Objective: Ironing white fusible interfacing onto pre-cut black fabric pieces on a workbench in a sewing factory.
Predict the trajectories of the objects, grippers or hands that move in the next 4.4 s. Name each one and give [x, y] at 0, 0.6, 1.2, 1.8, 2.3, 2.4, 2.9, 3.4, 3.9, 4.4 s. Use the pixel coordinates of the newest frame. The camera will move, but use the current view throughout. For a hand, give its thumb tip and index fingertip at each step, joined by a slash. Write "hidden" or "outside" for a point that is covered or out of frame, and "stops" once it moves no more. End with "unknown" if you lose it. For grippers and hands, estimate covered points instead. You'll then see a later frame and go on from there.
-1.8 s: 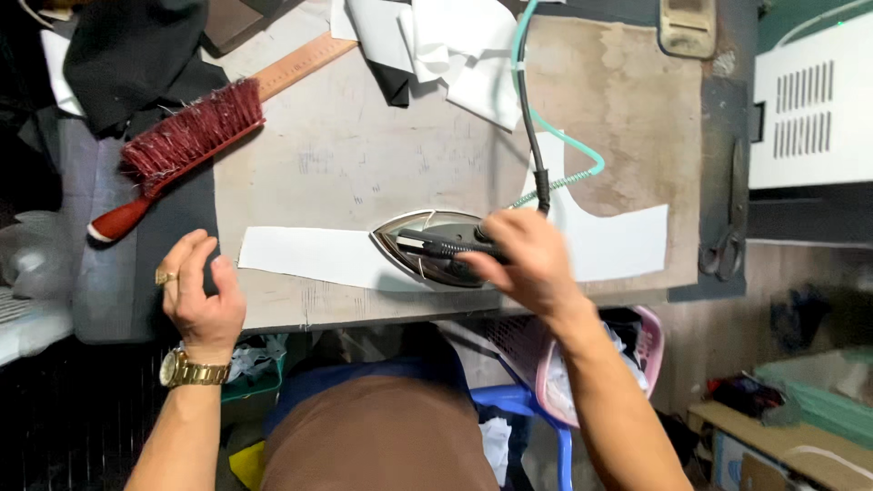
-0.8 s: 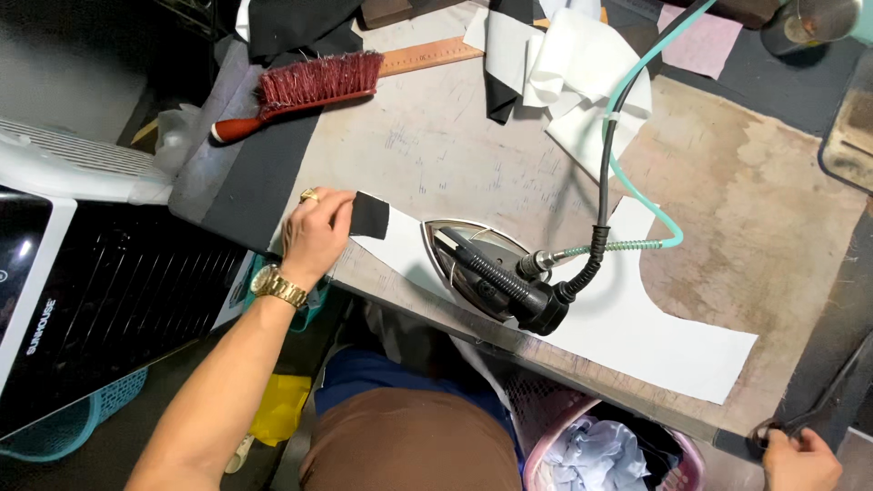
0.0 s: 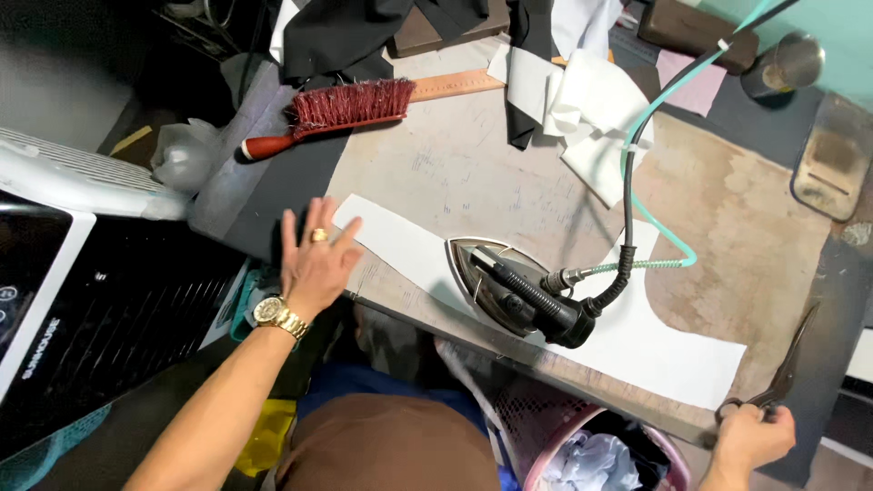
steam iron with black handle: [516, 291] [508, 284] [390, 233] [362, 215] [360, 208] [361, 205] [368, 205] [371, 208] [371, 203] [355, 215]
dark wooden pressing block: [447, 33] [447, 33] [447, 33] [447, 33] [447, 33] [447, 33] [447, 33] [480, 9] [356, 11] [230, 224]
left hand: [361, 247]/[360, 218] [239, 172]/[223, 151] [220, 169]/[223, 153] [214, 169]/[219, 154] [218, 169]/[221, 155] [213, 167]/[217, 154] [425, 63]/[422, 46] [471, 42]/outside [320, 44]/[351, 49] [258, 263]/[236, 219]
right hand: [757, 411]/[756, 416] [482, 277]/[505, 267] [339, 221]/[373, 215] [304, 200]/[347, 198] [303, 197]/[345, 196] [303, 196]/[344, 195] [311, 195]/[348, 194] [311, 201]/[345, 200] [315, 198]/[347, 191] [311, 203]/[344, 181]

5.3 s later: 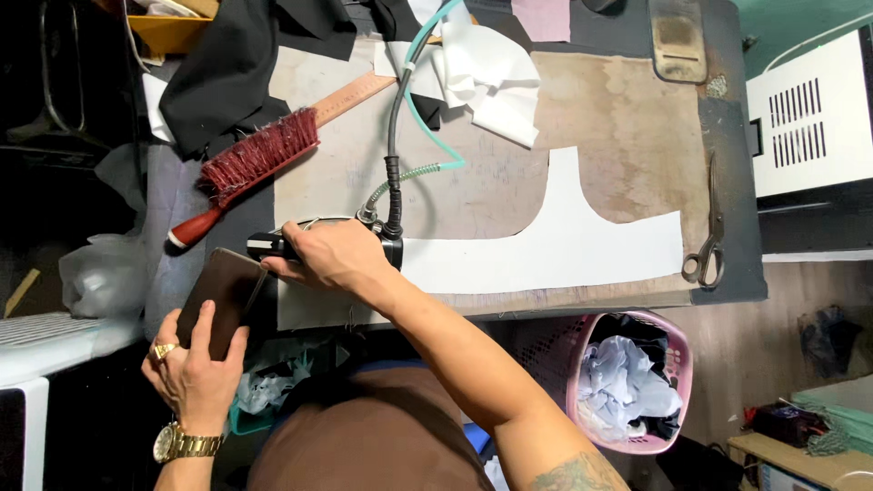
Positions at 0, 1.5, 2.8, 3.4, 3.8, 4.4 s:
white rectangular interfacing strip: hidden hidden [274, 6] [682, 163] [675, 108] [612, 146]
left hand: [241, 328]/[213, 305] [220, 317]/[197, 305] outside [671, 182]/[702, 90] [691, 51]/[678, 45] [603, 88]/[585, 83]
right hand: [267, 265]/[303, 243] [271, 263]/[307, 247] [332, 145]/[340, 77] [731, 134]/[735, 117] [710, 191]/[696, 175] [640, 196]/[624, 170]

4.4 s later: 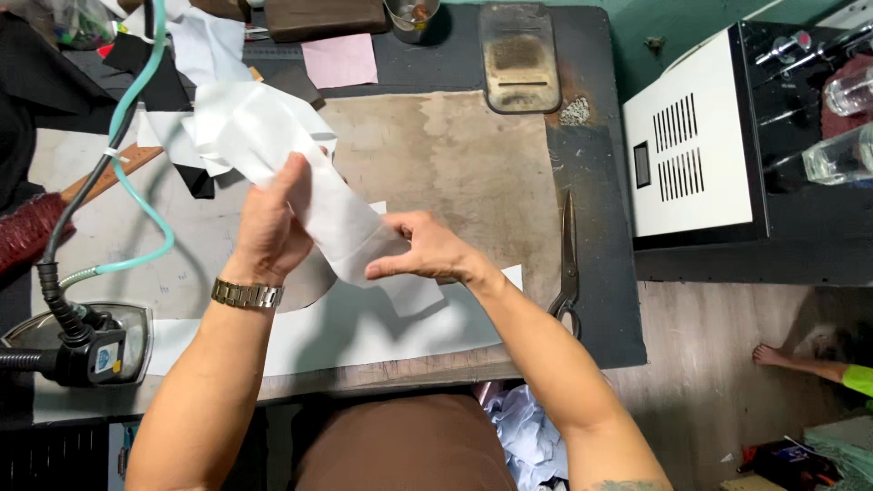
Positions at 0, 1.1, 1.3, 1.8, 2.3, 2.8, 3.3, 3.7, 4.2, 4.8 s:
white rectangular interfacing strip: [334, 218] [379, 227] [377, 226] [400, 217] [388, 224] [379, 233] [378, 224] stops
left hand: [301, 156]/[306, 146] [382, 245]/[383, 248] [393, 230]/[395, 229] [412, 231]/[420, 221] [299, 229]/[289, 239] [276, 238]/[271, 257] [411, 237]/[424, 220] [402, 234]/[412, 228] [407, 230]/[412, 229] [399, 234]/[404, 227]
right hand: [366, 277]/[362, 243] [471, 233]/[464, 225] [468, 182]/[469, 159] [508, 182]/[516, 167] [498, 199]/[502, 190] [492, 211]/[504, 199] [496, 181]/[507, 171] [496, 201]/[496, 194] [485, 214]/[474, 204] [498, 205]/[499, 194]

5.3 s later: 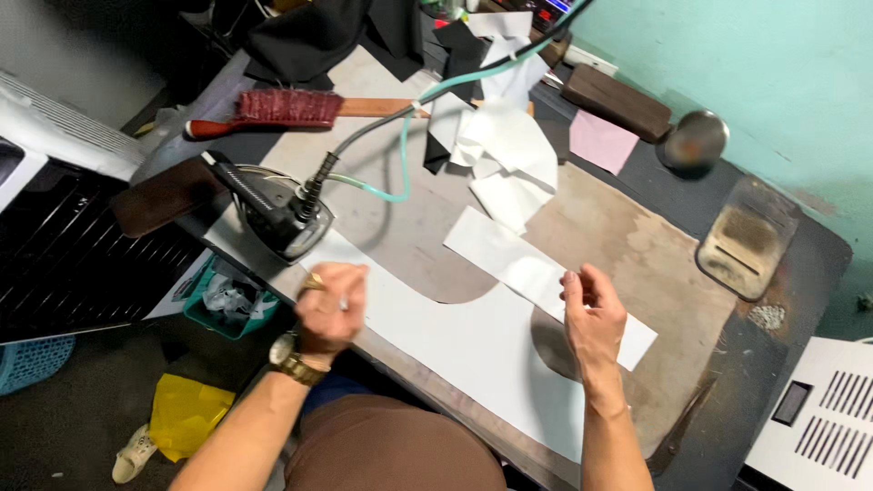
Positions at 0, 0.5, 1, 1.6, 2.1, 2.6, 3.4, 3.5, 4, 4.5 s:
steam iron with black handle: [273, 209] [297, 211] [362, 265] [331, 271] [332, 260] [330, 258] [302, 253] [290, 255] [272, 254] [280, 261]
dark wooden pressing block: [166, 195] [159, 166] [149, 165] [179, 172] [179, 174] [171, 174] [224, 195] [217, 196] [223, 202] [223, 202]
left hand: [360, 279]/[366, 272] [200, 209]/[182, 162] [190, 204]/[174, 166] [196, 207]/[181, 166] [194, 205]/[180, 165] [190, 206]/[173, 164] [243, 216]/[237, 183] [219, 221]/[206, 184] outside outside
right hand: [568, 274]/[574, 265] [234, 206]/[254, 169] [302, 241]/[336, 247] [266, 254]/[306, 258] [273, 246]/[313, 253] [277, 242]/[319, 249] [267, 240]/[313, 250] [260, 238]/[306, 251] [271, 191]/[309, 184] [215, 249]/[230, 239]

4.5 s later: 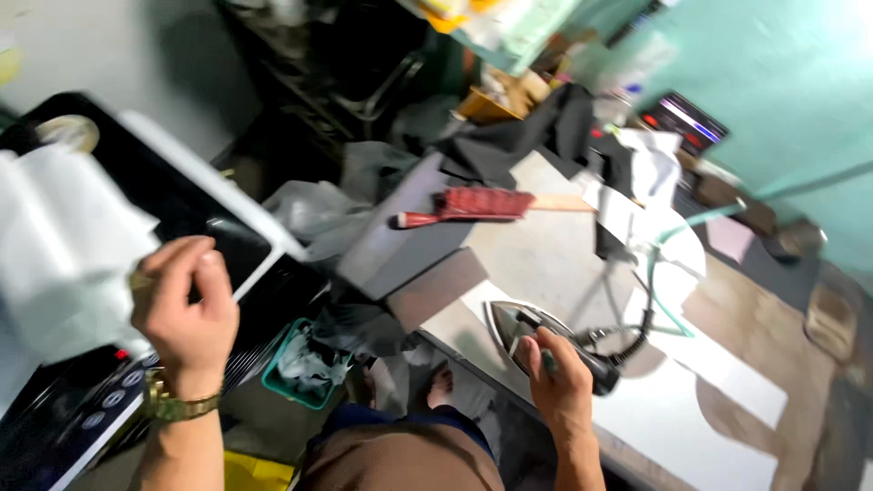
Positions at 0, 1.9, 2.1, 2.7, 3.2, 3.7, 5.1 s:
narrow black fabric piece: [611, 170] [611, 170] [611, 170] [665, 99] [830, 127] outside [821, 352]
right hand: [528, 346]/[533, 335] [496, 334]/[500, 331] [587, 265]/[586, 263] [677, 121]/[682, 144] outside outside [846, 391]/[836, 377]

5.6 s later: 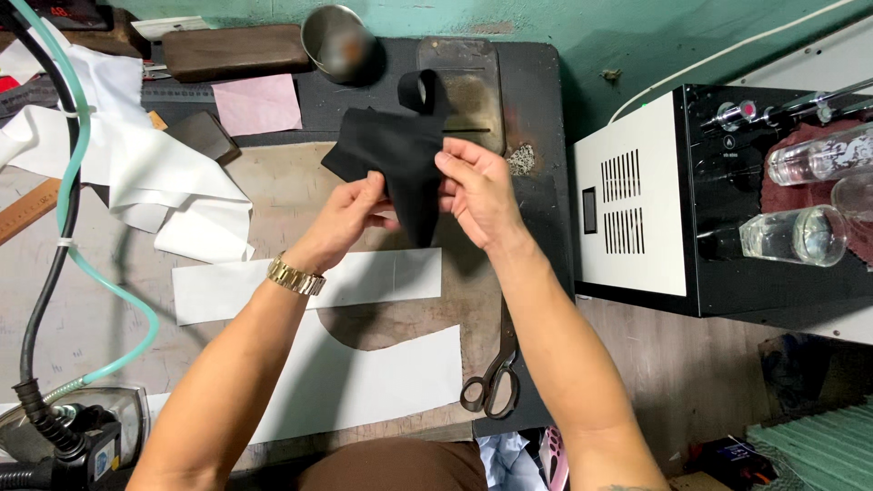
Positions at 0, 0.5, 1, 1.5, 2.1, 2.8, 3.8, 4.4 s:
steam iron with black handle: [71, 439] [71, 439] [71, 439] [71, 439] [71, 439] [71, 439] outside [52, 373]
T-shaped fabric piece with white interfacing: [316, 389] [316, 389] [289, 365] [299, 363] [315, 389] [248, 398] stops
white rectangular interfacing strip: [327, 282] [314, 280] [322, 282] [340, 262] stops
left hand: [379, 176]/[399, 204] [290, 279]/[292, 251] [236, 284]/[241, 284] [257, 302]/[260, 283] [301, 376]/[295, 356] outside outside outside
right hand: [443, 155]/[444, 144] [457, 235]/[461, 225] [411, 269]/[408, 270] [436, 305]/[449, 287] [440, 388]/[460, 354] [187, 442]/[180, 429] outside outside

